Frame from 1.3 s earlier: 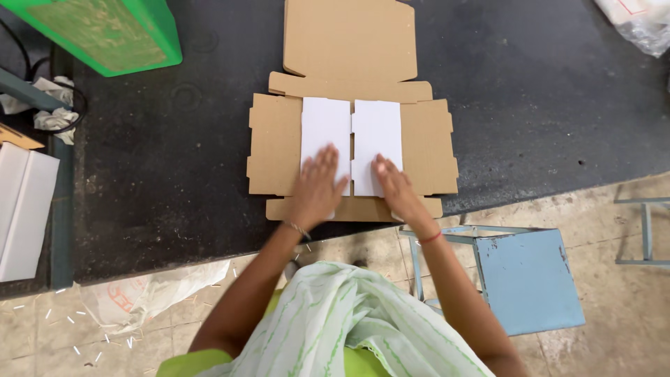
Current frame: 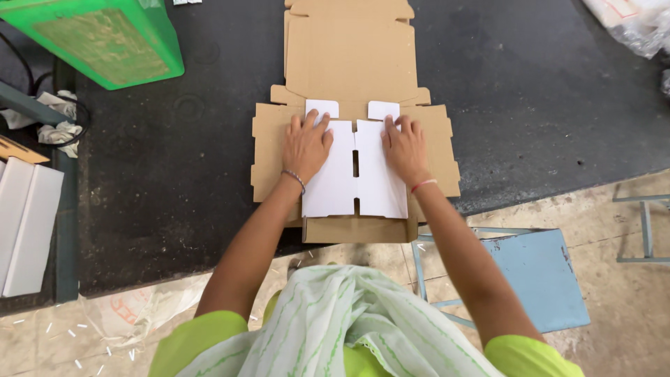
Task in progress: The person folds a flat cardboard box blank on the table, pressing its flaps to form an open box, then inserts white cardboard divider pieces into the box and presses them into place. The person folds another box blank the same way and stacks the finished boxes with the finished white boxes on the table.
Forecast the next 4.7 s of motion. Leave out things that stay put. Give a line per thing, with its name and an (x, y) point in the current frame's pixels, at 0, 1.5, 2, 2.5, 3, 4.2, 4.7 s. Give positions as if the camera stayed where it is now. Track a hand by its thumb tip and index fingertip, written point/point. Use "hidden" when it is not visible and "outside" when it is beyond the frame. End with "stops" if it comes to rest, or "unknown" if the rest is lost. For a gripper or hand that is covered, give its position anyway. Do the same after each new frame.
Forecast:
brown and white cardboard box: (354, 162) (355, 160) (365, 159) (380, 149) (376, 155) (388, 149) (392, 144)
left hand: (330, 133)/(327, 116) (324, 231)/(323, 204) (324, 222)/(317, 200) (298, 80)/(315, 79) (296, 91)/(324, 109) (345, 123)/(321, 110) (348, 123)/(320, 102)
right hand: (383, 133)/(387, 119) (363, 271)/(362, 253) (389, 214)/(380, 209) (412, 208)/(397, 202) (402, 213)/(390, 208) (378, 211)/(358, 194) (379, 208)/(385, 205)

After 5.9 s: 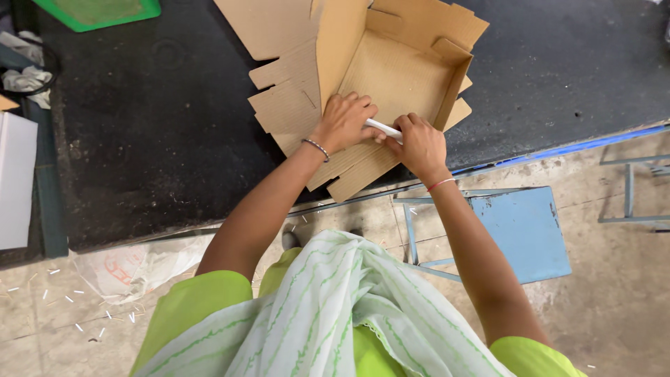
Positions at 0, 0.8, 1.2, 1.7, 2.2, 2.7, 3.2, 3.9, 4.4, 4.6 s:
brown and white cardboard box: (398, 82) (358, 99) (357, 98) (373, 99) (374, 89) (373, 95) (375, 95) outside hidden hidden
brown and white cardboard box: (291, 110) (291, 110) (291, 110) (291, 110) (291, 110) (291, 110) (291, 110) (374, 96) (375, 80) (370, 83)
left hand: (383, 141)/(367, 120) (305, 73)/(308, 43) (355, 152)/(358, 153) (383, 174)/(352, 161) (368, 138)/(366, 121) (383, 153)/(372, 149) (388, 152)/(377, 149) (132, 189)/(113, 166) unknown
right hand: (384, 137)/(398, 132) (431, 124)/(413, 106) (432, 135)/(429, 129) (431, 148)/(423, 141) (433, 131)/(424, 116) (406, 158)/(402, 139) (390, 155)/(408, 138) (336, 174)/(332, 158) (346, 167)/(342, 158) (403, 119)/(403, 109)

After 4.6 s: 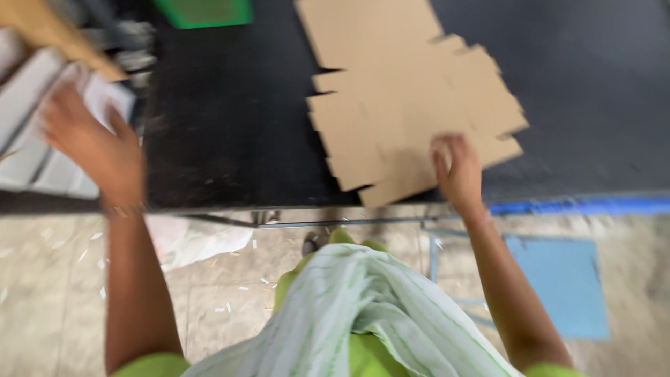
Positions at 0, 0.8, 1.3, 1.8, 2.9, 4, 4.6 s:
brown and white cardboard box: (408, 115) (388, 116) (396, 118) (397, 117) (406, 119) (394, 108) (395, 108)
left hand: (108, 101)/(92, 85) (292, 135)/(279, 120) (302, 125)/(290, 109) (309, 136)/(308, 123) (327, 145)/(328, 134) (382, 164)/(382, 132) (387, 161)/(385, 127)
right hand: (435, 153)/(437, 143) (475, 152)/(494, 142) (499, 150)/(503, 141) (490, 164)/(490, 149) (488, 170)/(486, 160) (405, 152)/(403, 132) (386, 149)/(404, 120)

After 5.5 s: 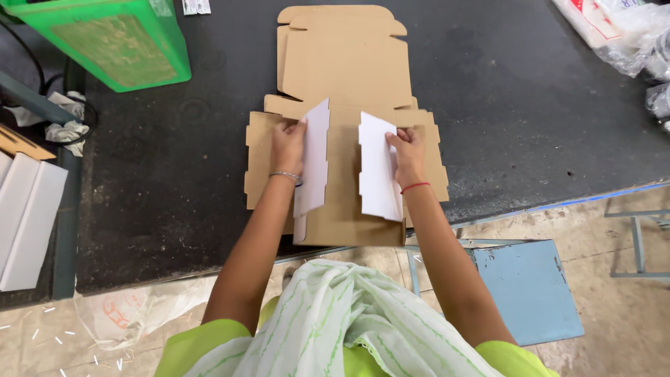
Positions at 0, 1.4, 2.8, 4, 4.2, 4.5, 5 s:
brown and white cardboard box: (345, 168) (347, 170) (362, 153) (356, 158) (361, 158) stops
left hand: (308, 118)/(293, 115) (255, 119)/(270, 115) (277, 84)/(300, 90) (295, 123)/(306, 114) (319, 134)/(309, 118) (316, 134)/(307, 117) (332, 137)/(304, 118)
right hand: (385, 129)/(393, 124) (450, 130)/(422, 134) (378, 207)/(366, 204) (367, 209)/(322, 197) (366, 211)/(325, 198) (362, 208)/(326, 179) (355, 214)/(340, 189)

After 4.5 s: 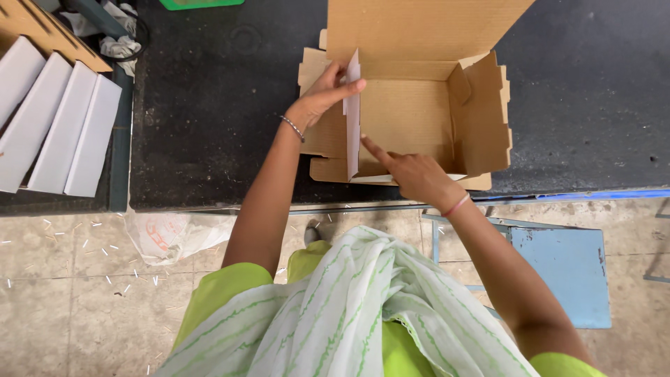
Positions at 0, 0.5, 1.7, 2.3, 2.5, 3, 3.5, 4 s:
brown and white cardboard box: (406, 117) (410, 117) (407, 115) (426, 92) (425, 92) (421, 106) (381, 80) (381, 79)
left hand: (363, 85)/(353, 64) (379, 90)/(350, 65) (361, 100)/(340, 61) (404, 147)/(398, 133) (392, 148)/(382, 131) (365, 101)/(369, 98) (400, 138)/(381, 122) (399, 151)/(384, 139)
right hand: (401, 174)/(367, 136) (392, 179)/(380, 149) (359, 165)/(379, 144) (409, 151)/(416, 144) (403, 151)/(413, 149) (373, 160)/(386, 145) (459, 130)/(450, 113) (456, 128)/(432, 117)

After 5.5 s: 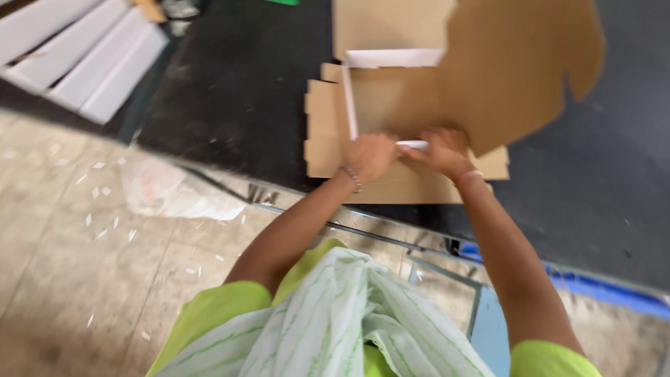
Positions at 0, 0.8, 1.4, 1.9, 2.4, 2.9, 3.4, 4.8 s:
brown and white cardboard box: (396, 99) (189, 70) (184, 72) (190, 84) stops
flat cardboard box blank: (327, 128) (403, 127) (388, 133) (404, 155) (406, 158) (426, 155) (423, 157) (439, 149)
left hand: (402, 153)/(390, 151) (231, 125)/(232, 122) (227, 109)/(225, 82) (309, 140)/(303, 118) (316, 145)/(310, 124) (333, 144)/(326, 125) (339, 134)/(333, 121) (414, 196)/(408, 163)
right hand: (404, 153)/(422, 142) (383, 184)/(387, 175) (478, 153)/(481, 158) (410, 197)/(414, 179) (486, 226)/(506, 222) (505, 211)/(520, 207) (525, 217)/(520, 212) (424, 198)/(456, 180)

